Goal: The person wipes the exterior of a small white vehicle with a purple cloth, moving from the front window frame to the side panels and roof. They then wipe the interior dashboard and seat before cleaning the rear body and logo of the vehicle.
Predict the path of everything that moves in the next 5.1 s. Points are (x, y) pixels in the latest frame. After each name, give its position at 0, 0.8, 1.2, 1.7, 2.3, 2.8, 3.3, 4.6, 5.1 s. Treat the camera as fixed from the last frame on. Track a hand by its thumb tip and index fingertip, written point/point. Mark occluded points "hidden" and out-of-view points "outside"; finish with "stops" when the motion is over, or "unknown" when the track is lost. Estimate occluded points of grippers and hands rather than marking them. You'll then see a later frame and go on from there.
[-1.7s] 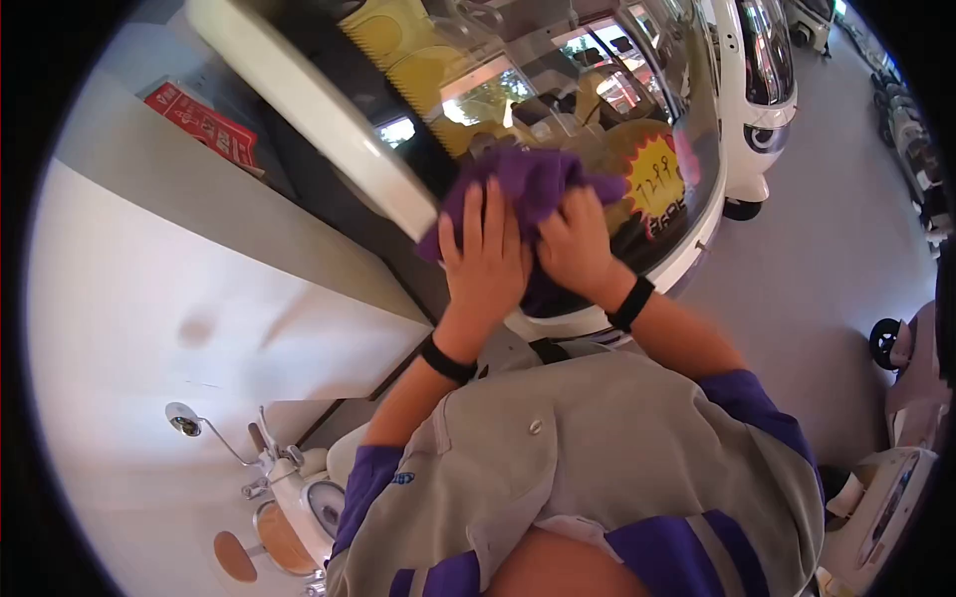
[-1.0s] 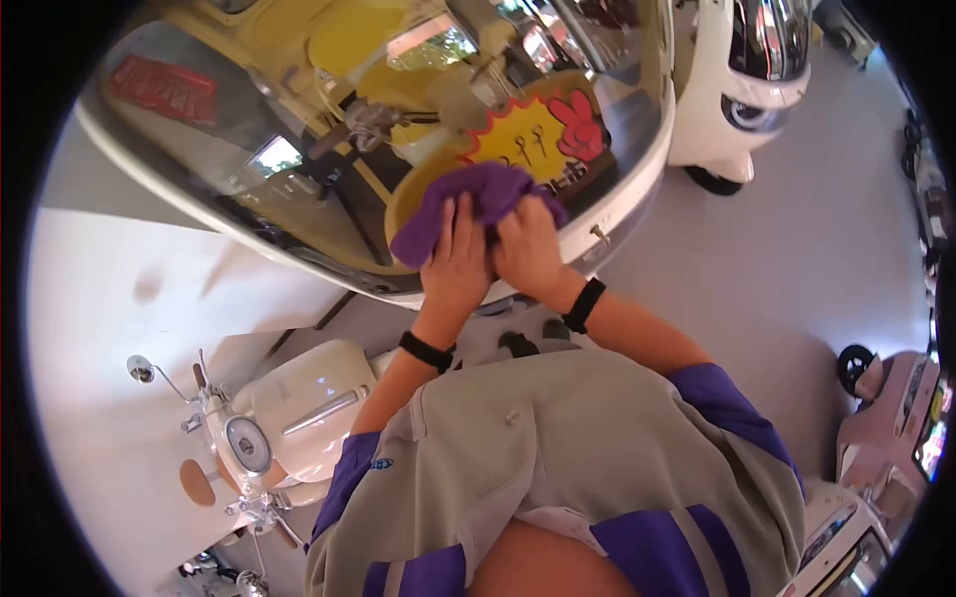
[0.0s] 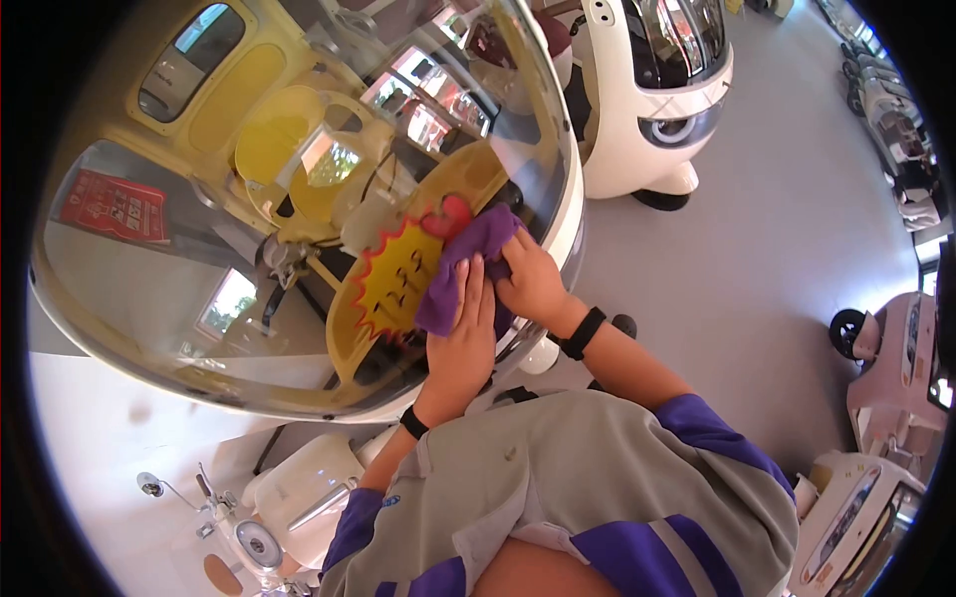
purple cloth: (471, 257) (587, 100) outside outside outside outside outside outside (646, 25)
left hand: (479, 315)/(483, 279) (584, 112)/(583, 97) (618, 10)/outside outside outside outside outside outside (648, 41)/(637, 23)
right hand: (499, 270)/(492, 246) (611, 99)/(601, 89) (639, 1)/outside outside outside outside outside outside (667, 35)/(656, 24)

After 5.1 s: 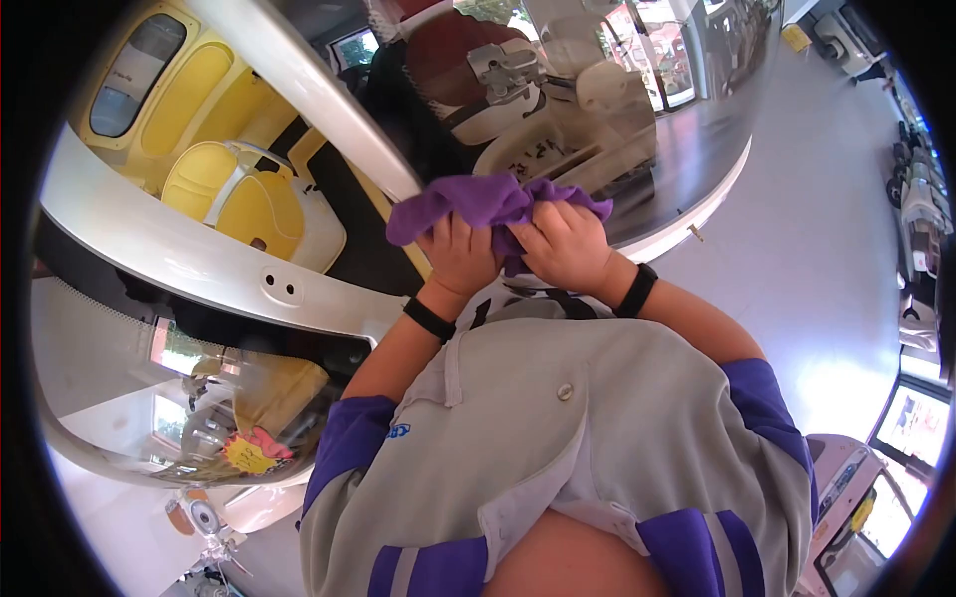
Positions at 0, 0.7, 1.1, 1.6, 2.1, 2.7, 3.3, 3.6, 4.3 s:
purple cloth: (496, 206) (696, 155) (717, 152) (532, 79) (677, 81) (764, 89) (798, 31) (774, 63) (772, 50)
left hand: (501, 227)/(482, 197) (703, 196)/(707, 164) (727, 187)/(741, 159) (577, 133)/(500, 99) (708, 147)/(710, 108) (770, 125)/(771, 96) (795, 55)/(800, 33) (781, 90)/(783, 68) (786, 75)/(783, 56)
right hand: (524, 240)/(504, 220) (713, 200)/(718, 171) (732, 187)/(741, 152) (583, 135)/(560, 99) (717, 147)/(723, 117) (781, 125)/(783, 103) (805, 53)/(806, 36) (782, 94)/(782, 76) (782, 79)/(777, 60)

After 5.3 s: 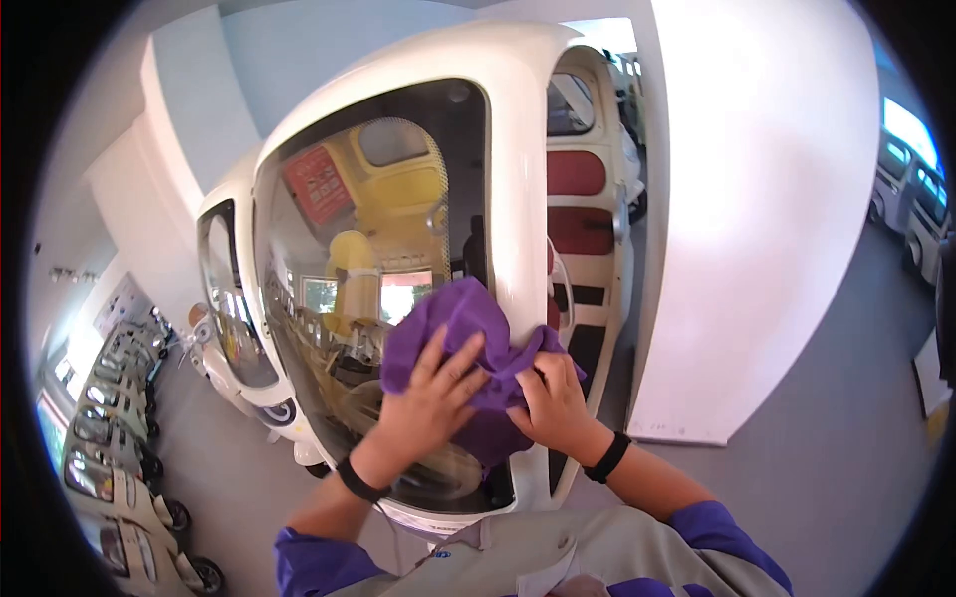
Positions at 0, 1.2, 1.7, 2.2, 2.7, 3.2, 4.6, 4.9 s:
purple cloth: (478, 351) (500, 114) (496, 159) (505, 199) (511, 408) (508, 289) (506, 485) (492, 419)
left hand: (468, 404)/(481, 369) (492, 108)/(462, 76) (498, 177)/(475, 120) (509, 197)/(481, 153) (522, 417)/(494, 386) (529, 311)/(498, 281) (525, 492)/(491, 477) (517, 439)/(478, 413)
right hand: (514, 400)/(515, 370) (512, 96)/(511, 66) (519, 176)/(507, 126) (519, 195)/(509, 150) (530, 428)/(510, 410) (538, 307)/(520, 277) (528, 496)/(510, 493) (513, 436)/(499, 429)

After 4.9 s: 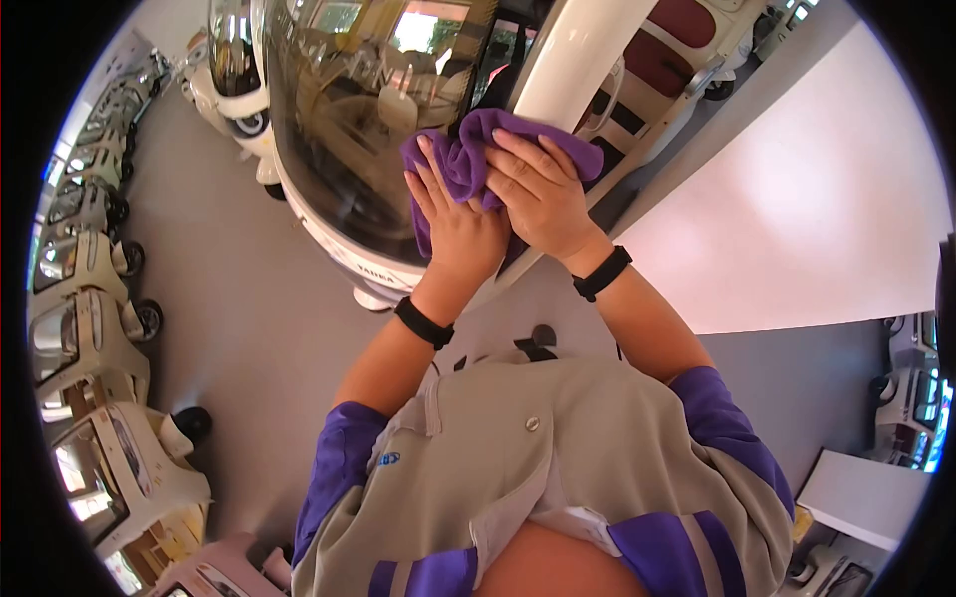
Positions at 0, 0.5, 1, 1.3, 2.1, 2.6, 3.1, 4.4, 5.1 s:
purple cloth: (481, 157) (480, 187) (595, 51) (511, 175) (512, 184) (569, 169) (540, 106) (550, 90) (516, 62)
left hand: (498, 197)/(467, 143) (489, 218)/(464, 181) (591, 103)/(579, 45) (521, 195)/(487, 168) (518, 207)/(500, 174) (579, 179)/(573, 148) (551, 123)/(538, 104) (557, 120)/(550, 104) (534, 105)/(524, 91)
right hand: (497, 188)/(484, 172) (503, 225)/(479, 213) (632, 92)/(627, 64) (561, 203)/(542, 195) (539, 198)/(541, 194) (579, 178)/(583, 165) (555, 114)/(548, 98) (567, 97)/(554, 84) (540, 76)/(534, 67)

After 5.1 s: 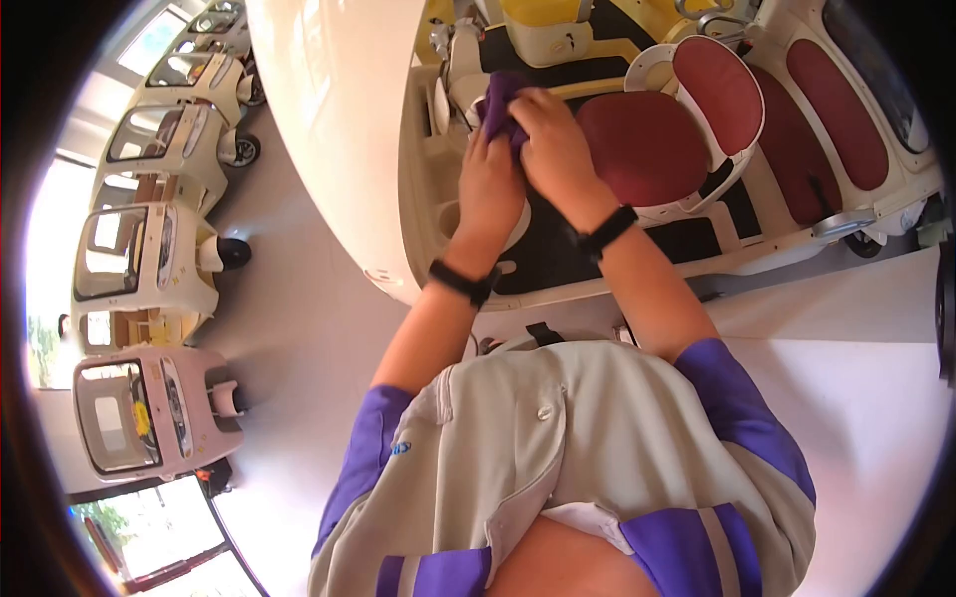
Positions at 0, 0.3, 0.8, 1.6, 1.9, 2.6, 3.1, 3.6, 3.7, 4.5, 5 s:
purple cloth: (502, 107) (538, 162) (483, 197) (330, 273) (316, 239) (255, 189) (234, 80) (262, 77) (227, 30) hidden hidden
left hand: (510, 167)/(509, 145) (541, 206)/(543, 189) (488, 245)/(485, 227) (334, 292)/(297, 276) (342, 278)/(308, 255) (268, 206)/(239, 164) (313, 165)/(227, 71) (351, 185)/(270, 92) (308, 136)/(239, 40) unknown
right hand: (525, 134)/(514, 121) (557, 178)/(548, 166) (509, 226)/(491, 213) (370, 295)/(317, 281) (338, 267)/(295, 253) (281, 203)/(238, 190) (245, 141)/(206, 107) (293, 174)/(213, 136) (248, 103)/(181, 66) unknown

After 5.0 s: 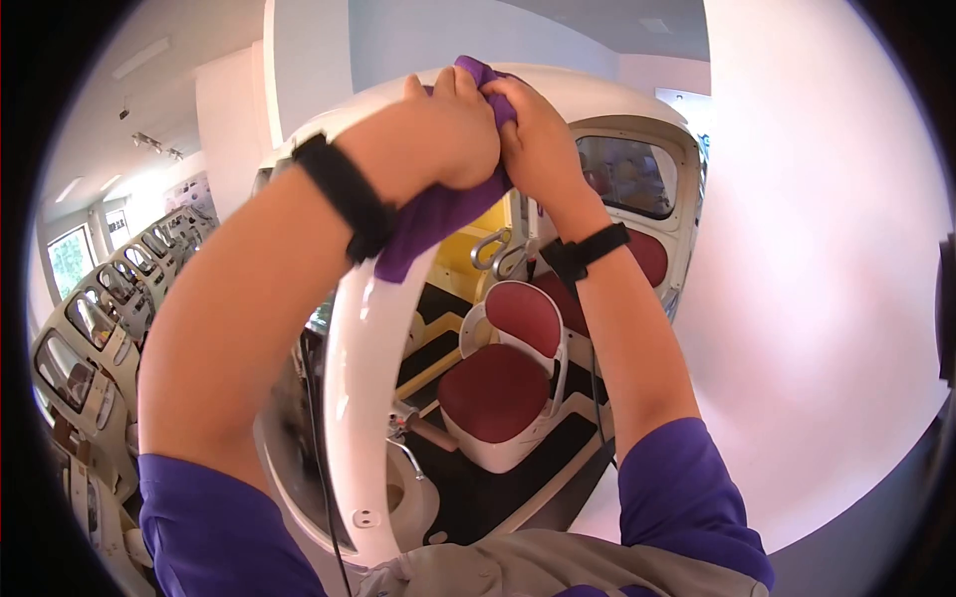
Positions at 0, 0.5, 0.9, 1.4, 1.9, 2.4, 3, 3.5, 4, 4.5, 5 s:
purple cloth: (463, 194) (497, 158) (558, 139) (551, 136) (489, 172) (786, 203) (752, 460) (835, 463) (889, 416) (901, 353) (860, 379)
left hand: (473, 148)/(461, 93) (504, 148)/(509, 90) (579, 114)/(573, 98) (573, 120)/(556, 90) (485, 150)/(493, 109) (714, 186)/(737, 130) (720, 452)/(725, 432) (818, 462)/(833, 455) (893, 448)/(904, 441) (900, 393)/(913, 366) (859, 392)/(866, 375)
right hand: (504, 118)/(492, 93) (534, 121)/(532, 91) (588, 93)/(583, 77) (589, 99)/(589, 84) (543, 146)/(540, 108) (792, 267)/(790, 226) (766, 479)/(765, 472) (832, 473)/(844, 455) (864, 421)/(876, 397) (892, 347)/(894, 339) (855, 374)/(854, 361)

